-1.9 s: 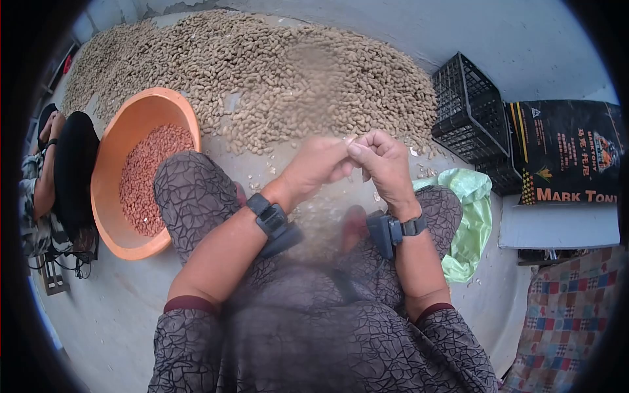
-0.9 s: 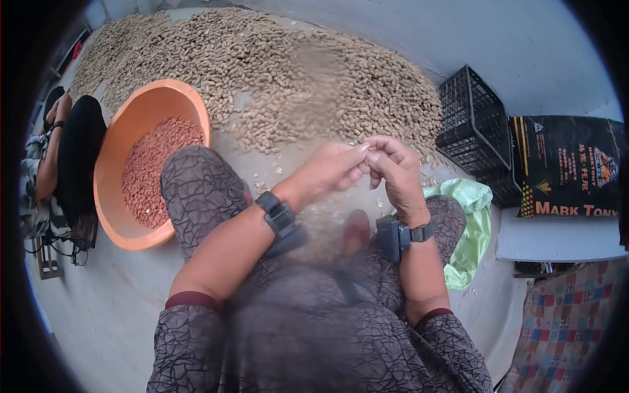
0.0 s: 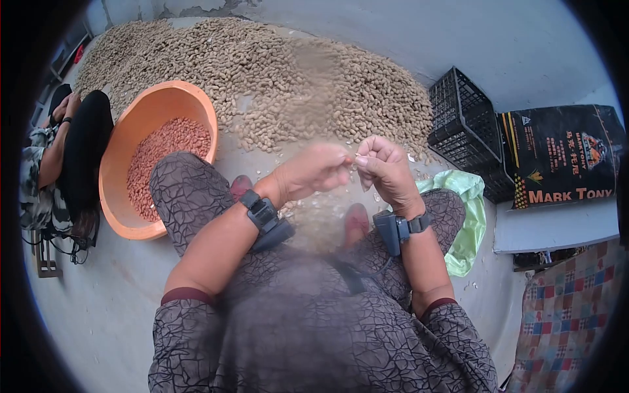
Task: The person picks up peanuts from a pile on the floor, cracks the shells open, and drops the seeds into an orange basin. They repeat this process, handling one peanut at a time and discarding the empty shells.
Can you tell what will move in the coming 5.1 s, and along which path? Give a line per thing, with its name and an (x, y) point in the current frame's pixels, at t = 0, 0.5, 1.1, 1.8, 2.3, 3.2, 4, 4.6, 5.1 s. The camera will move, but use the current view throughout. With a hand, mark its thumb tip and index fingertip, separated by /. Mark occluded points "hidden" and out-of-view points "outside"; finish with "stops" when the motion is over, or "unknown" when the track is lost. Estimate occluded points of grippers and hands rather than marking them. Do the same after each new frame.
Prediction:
peanut pod: (354, 159) (314, 89) (279, 56) hidden hidden hidden hidden hidden hidden
handful of unshelled peanuts: hidden hidden hidden (300, 124) (316, 108) (392, 118) (385, 98) (384, 104) (387, 110)
left hand: (345, 152)/(352, 164) (299, 77)/(309, 86) (277, 53)/(286, 56) (284, 52)/(291, 61) (283, 41)/(299, 44) (385, 100)/(386, 103) (363, 68)/(363, 73) (369, 76)/(367, 83) (373, 84)/(374, 89)
right hand: (360, 156)/(359, 158) (360, 134)/(354, 140) (328, 132)/(316, 143) (306, 115)/(299, 118) (317, 98)/(311, 98) (393, 99)/(388, 100) (386, 77)/(378, 81) (378, 81)/(372, 82) (381, 86)/(376, 86)

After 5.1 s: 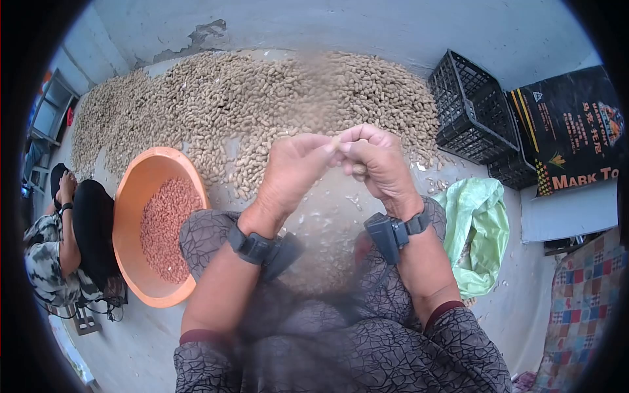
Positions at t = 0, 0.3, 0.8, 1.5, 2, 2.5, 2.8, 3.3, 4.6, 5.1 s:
handful of unshelled peanuts: (360, 174) (360, 172) hidden hidden hidden hidden (366, 158) (366, 162) (362, 190) (364, 188)
peanut pod: (336, 141) (334, 141) (345, 147) (346, 152) (342, 158) (339, 149) (337, 155) (336, 168) hidden hidden
peanut pod: hidden hidden hidden hidden hidden hidden hidden hidden (349, 185) (337, 165)
left hand: (334, 145)/(339, 148) (330, 144)/(336, 149) (342, 146)/(342, 156) (344, 151)/(342, 162) (331, 142)/(338, 156) (332, 140)/(344, 154) (327, 141)/(337, 158) (317, 154)/(330, 157) (340, 188)/(353, 174) (327, 169)/(328, 159)
right hand: (346, 143)/(341, 143) (343, 143)/(336, 141) (354, 149)/(349, 149) (355, 154)/(348, 153) (348, 153)/(345, 159) (351, 147)/(343, 146) (345, 158)/(342, 154) (344, 169)/(342, 172) (346, 158)/(332, 167) (348, 156)/(339, 168)

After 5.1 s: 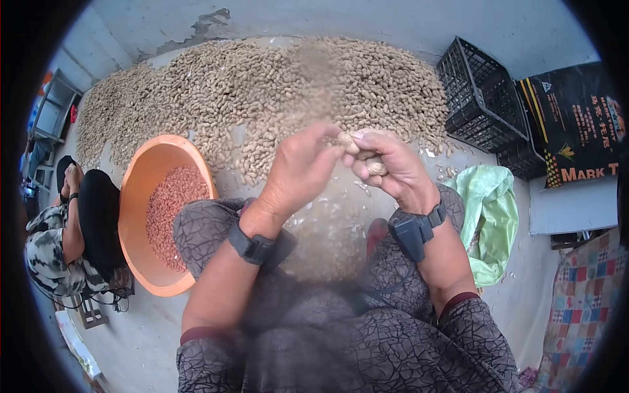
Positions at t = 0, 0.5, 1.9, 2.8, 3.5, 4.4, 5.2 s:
peanut pod: (347, 143) (340, 138) hidden hidden (356, 134) (352, 127) hidden
left hand: (336, 147)/(338, 137) (334, 140)/(350, 140) (348, 133)/(368, 147) (360, 134)/(367, 143) (355, 138)/(358, 140) (345, 122)/(356, 127) (355, 142)/(358, 148)
right hand: (357, 134)/(348, 146) (344, 139)/(347, 144) (348, 138)/(339, 151) (355, 130)/(348, 146) (345, 140)/(346, 156) (359, 134)/(350, 138) (364, 140)/(361, 144)

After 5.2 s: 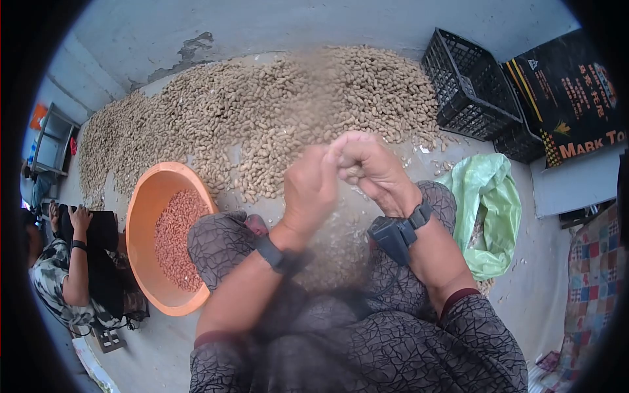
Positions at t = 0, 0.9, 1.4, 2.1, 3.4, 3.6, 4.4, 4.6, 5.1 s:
left hand: (330, 154)/(335, 158) (294, 134)/(318, 131) (306, 139)/(324, 157) (321, 145)/(328, 181) (314, 139)/(336, 151) (306, 140)/(324, 143) (310, 151)/(325, 161) (305, 152)/(323, 162) (315, 148)/(322, 157)
right hand: (338, 150)/(336, 154) (331, 156)/(329, 163) (327, 149)/(329, 152) (336, 154)/(339, 159) (350, 129)/(346, 135) (333, 145)/(326, 143) (325, 159)/(330, 160) (323, 157)/(331, 161) (328, 150)/(332, 155)

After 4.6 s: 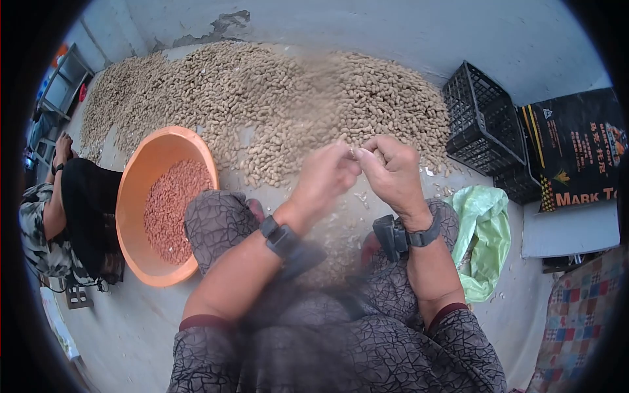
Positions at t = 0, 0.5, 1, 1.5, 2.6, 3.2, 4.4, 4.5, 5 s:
left hand: (340, 144)/(355, 158) (352, 143)/(355, 153) (329, 134)/(335, 140) (365, 152)/(370, 138) (350, 161)/(359, 162) (349, 166)/(356, 173) (338, 150)/(349, 147) (342, 150)/(351, 144) (344, 152)/(350, 160)
right hand: (360, 152)/(366, 157) (363, 147)/(365, 153) (371, 142)/(370, 151) (375, 142)/(370, 144) (362, 159)/(356, 153) (362, 166)/(357, 162) (371, 149)/(362, 153) (368, 151)/(358, 152) (354, 160)/(350, 163)

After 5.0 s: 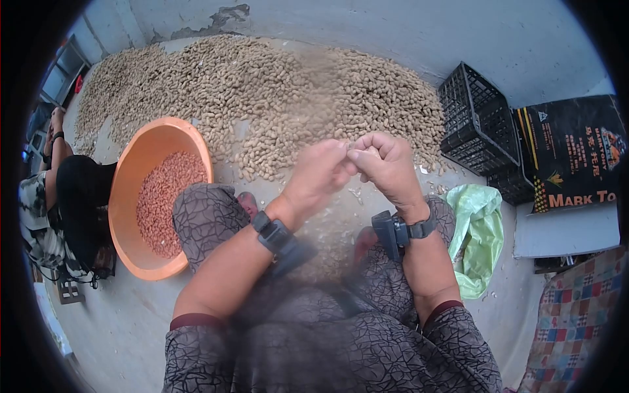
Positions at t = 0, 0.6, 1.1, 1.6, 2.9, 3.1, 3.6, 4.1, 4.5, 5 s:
peanut pod: hidden hidden hidden (361, 155) (349, 160) (350, 165) (357, 166) (354, 163) (341, 163) (348, 162)
left hand: (344, 144)/(350, 152) (343, 149)/(350, 161) (342, 142)/(352, 147) (360, 163)/(357, 171) (348, 166)/(351, 167) (348, 172)/(349, 175) (354, 168)/(355, 179) (345, 162)/(350, 172) (334, 148)/(341, 166) (348, 167)/(349, 175)
right hand: (353, 151)/(350, 154) (354, 163)/(358, 157) (364, 137)/(351, 156) (366, 134)/(351, 156) (355, 159)/(357, 156) (357, 163)/(362, 162) (364, 161)/(365, 165) (364, 156)/(358, 155) (343, 167)/(347, 162) (353, 158)/(352, 164)

